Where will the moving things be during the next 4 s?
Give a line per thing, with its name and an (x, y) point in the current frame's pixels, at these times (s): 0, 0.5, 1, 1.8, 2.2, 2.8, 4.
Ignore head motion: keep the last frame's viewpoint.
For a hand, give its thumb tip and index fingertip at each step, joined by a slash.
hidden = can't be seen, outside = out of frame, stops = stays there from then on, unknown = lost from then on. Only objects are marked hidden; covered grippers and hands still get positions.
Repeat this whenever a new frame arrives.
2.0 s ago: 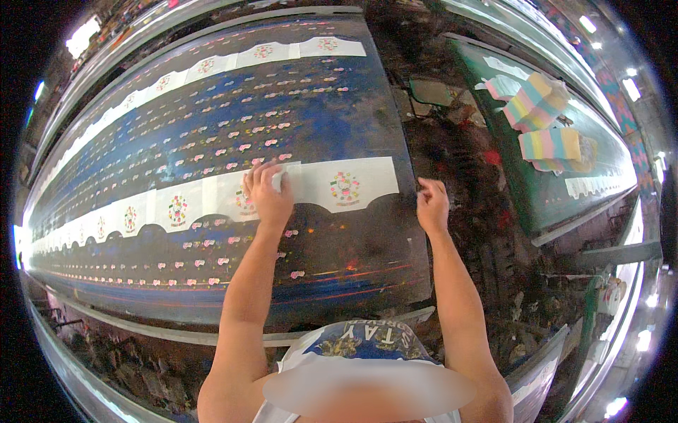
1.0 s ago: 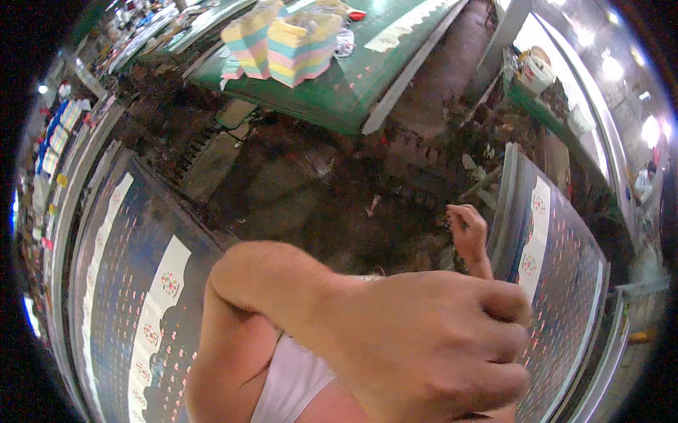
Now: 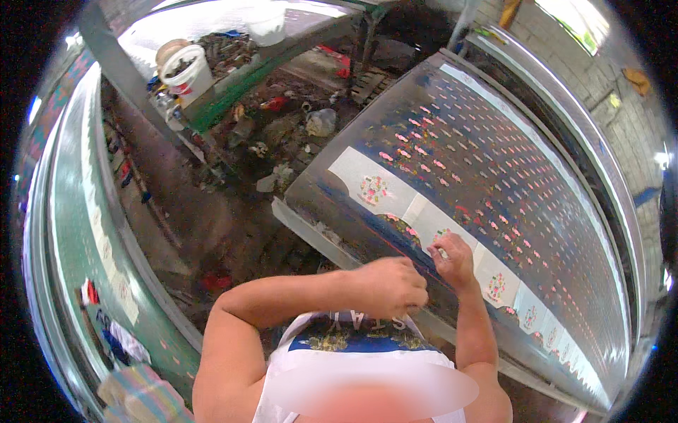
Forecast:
cream printed fabric piece: (372, 190) (373, 189) (369, 186) (399, 155) (400, 154) stops
cream printed fabric piece: (436, 229) (436, 229) (436, 229) (436, 229) (436, 229) (436, 229) (431, 245)
left hand: (409, 309)/(412, 304) (347, 168)/(355, 162) (349, 168)/(358, 157) (369, 130)/(367, 128) (368, 129)/(366, 126) (371, 128)/(369, 123) (414, 215)/(422, 212)
right hand: (431, 248)/(436, 246) (415, 205)/(419, 195) (395, 207)/(398, 206) (441, 181)/(446, 174) (441, 180)/(447, 176) (444, 179)/(448, 176) (454, 265)/(454, 256)

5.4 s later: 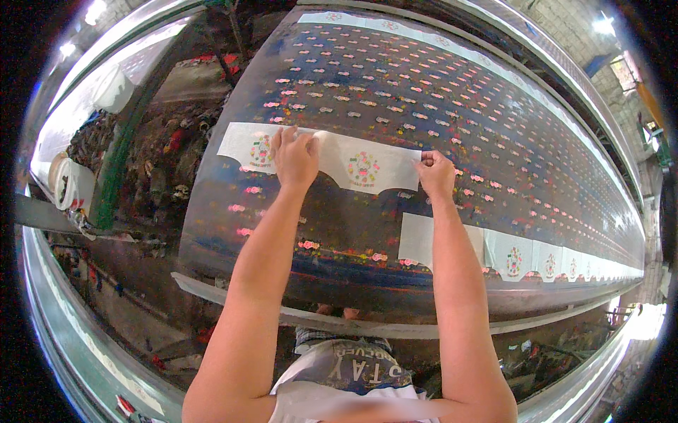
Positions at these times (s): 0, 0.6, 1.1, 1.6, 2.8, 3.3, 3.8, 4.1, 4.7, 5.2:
cream printed fabric piece: (424, 239) (424, 239) (424, 239) (424, 239) (446, 200) (453, 188) stops
light blue printed fabric piece: (514, 259) (514, 259) (514, 259) (514, 259) (514, 259) (514, 259) (514, 259) (514, 259) (518, 268) (513, 213)
left hand: (313, 142)/(308, 135) (312, 139)/(304, 125) (308, 150)/(300, 134) (329, 161)/(325, 141) (396, 165)/(389, 162) (400, 158)/(398, 147) (413, 166)/(417, 147) (456, 205)/(464, 193) (477, 232)/(479, 226) (472, 179)/(470, 168)
right hand: (415, 161)/(421, 158) (428, 156)/(425, 153) (448, 179)/(444, 175) (474, 229)/(475, 221) (479, 190)/(480, 184) (484, 185)/(487, 182) (516, 219)/(518, 219) (520, 236)/(521, 234) (534, 262)/(532, 252) (526, 202)/(527, 193)

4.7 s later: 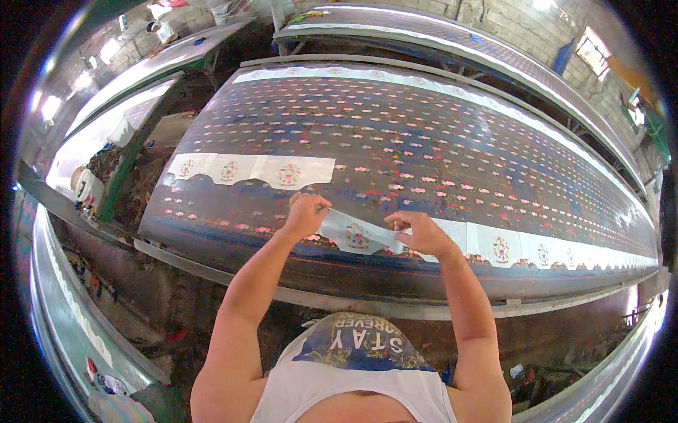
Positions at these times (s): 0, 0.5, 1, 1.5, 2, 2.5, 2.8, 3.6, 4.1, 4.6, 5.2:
light blue printed fabric piece: (358, 235) (360, 186) (359, 179) stops
light blue printed fabric piece: (450, 235) (450, 235) (450, 235) (450, 235) (435, 245) (441, 235) (433, 203) (428, 188) (437, 191) stops
light blue printed fabric piece: (501, 250) (501, 250) (501, 250) (501, 250) (501, 250) (501, 250) (501, 250) (501, 250) (501, 250) (496, 247) (490, 215)
left hand: (325, 211)/(328, 206) (324, 169)/(321, 160) (322, 168)/(320, 158) (331, 170)/(328, 162) (412, 223)/(423, 211) (402, 209)/(397, 208) (389, 183)/(381, 186) (386, 174)/(383, 167) (430, 198)/(427, 196) (466, 228)/(477, 213) (450, 193)/(444, 196)
right hand: (395, 233)/(389, 222) (405, 182)/(406, 173) (408, 181)/(412, 175) (451, 207)/(457, 211) (451, 238)/(449, 232) (470, 233)/(468, 227) (461, 200)/(461, 197) (472, 189)/(470, 189) (510, 232)/(511, 229) (503, 237)/(504, 234) (509, 211)/(507, 204)

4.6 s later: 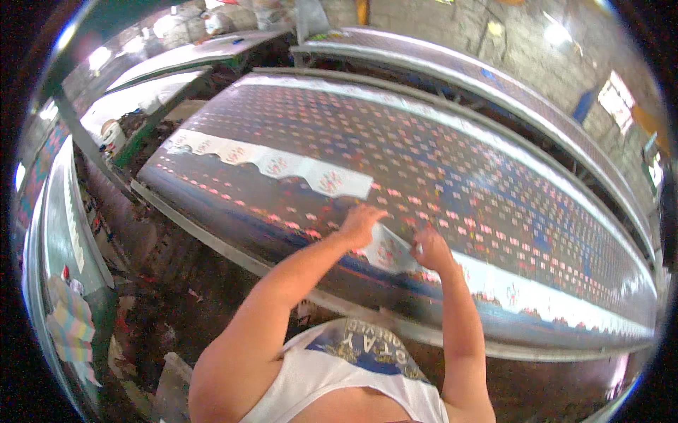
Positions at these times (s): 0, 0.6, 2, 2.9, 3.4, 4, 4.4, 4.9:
light blue printed fabric piece: (390, 252) (393, 212) (412, 199) stops
light blue printed fabric piece: (472, 277) (472, 277) (472, 277) (472, 256) (463, 224) (475, 224) stops
left hand: (367, 228)/(383, 215) (358, 191)/(352, 194) (404, 227)/(407, 219) (421, 225)/(415, 225) (421, 212)/(416, 210) (423, 206)/(420, 204) (451, 237)/(450, 234) (485, 279)/(493, 273)
right hand: (412, 248)/(415, 245) (427, 222)/(428, 215) (477, 269)/(478, 266) (485, 256)/(485, 254) (480, 233)/(483, 237) (506, 249)/(508, 251) (522, 281)/(522, 275) (522, 304)/(521, 299)

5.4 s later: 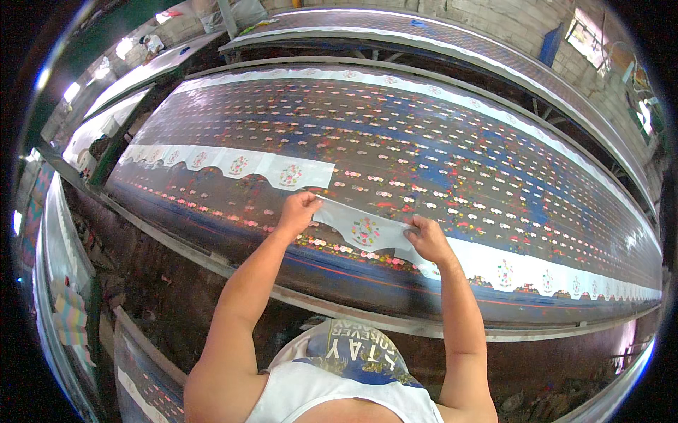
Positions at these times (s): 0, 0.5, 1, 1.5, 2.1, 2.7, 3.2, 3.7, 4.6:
light blue printed fabric piece: (364, 229) (361, 193) stops
light blue printed fabric piece: (466, 260) (466, 260) (466, 260) (466, 260) (441, 256) (437, 242) (433, 209) (433, 208) (424, 206)
left hand: (320, 202)/(320, 203) (327, 175)/(322, 174) (328, 175)/(324, 171) (327, 173)/(324, 160) (410, 230)/(422, 220) (391, 214)/(389, 216) (393, 187)/(388, 184) (391, 188)/(386, 178) (484, 253)/(489, 239)
right hand: (407, 234)/(406, 227) (409, 195)/(412, 195) (410, 189)/(417, 193) (444, 210)/(445, 211) (464, 252)/(464, 249) (473, 243)/(469, 236) (470, 209)/(471, 209) (478, 206)/(476, 208) (513, 272)/(511, 268)

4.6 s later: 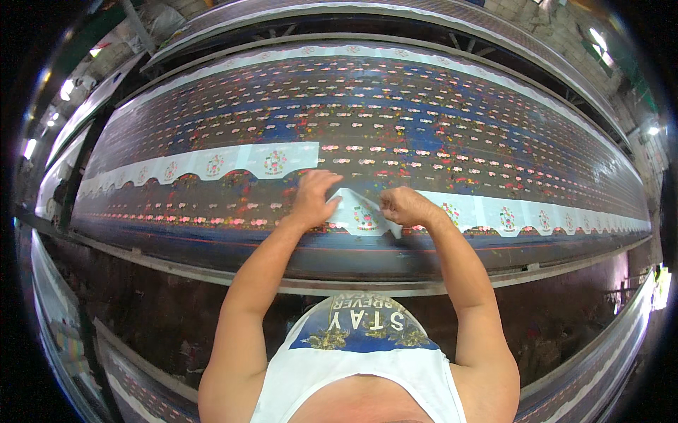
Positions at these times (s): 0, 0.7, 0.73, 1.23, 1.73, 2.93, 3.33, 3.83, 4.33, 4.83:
light blue printed fabric piece: (361, 216) (356, 175) (355, 171) (350, 163) stops
light blue printed fabric piece: (449, 214) (449, 214) (449, 214) (449, 214) (449, 214) (434, 183) (424, 168) stops
left hand: (337, 196)/(338, 179) (312, 162)/(308, 167) (311, 157)/(305, 161) (310, 155)/(303, 147) (315, 158)/(301, 134) (382, 166)/(375, 164) (375, 156)/(372, 152) (374, 156)/(371, 154) (442, 189)/(440, 186) (466, 206)/(470, 197)
right hand: (389, 212)/(387, 208) (396, 171)/(398, 169) (395, 166)/(398, 166) (396, 157)/(401, 159) (442, 175)/(444, 175) (458, 180)/(455, 173) (452, 165)/(456, 159) (470, 175)/(468, 172) (514, 210)/(516, 202) (517, 224)/(516, 221)

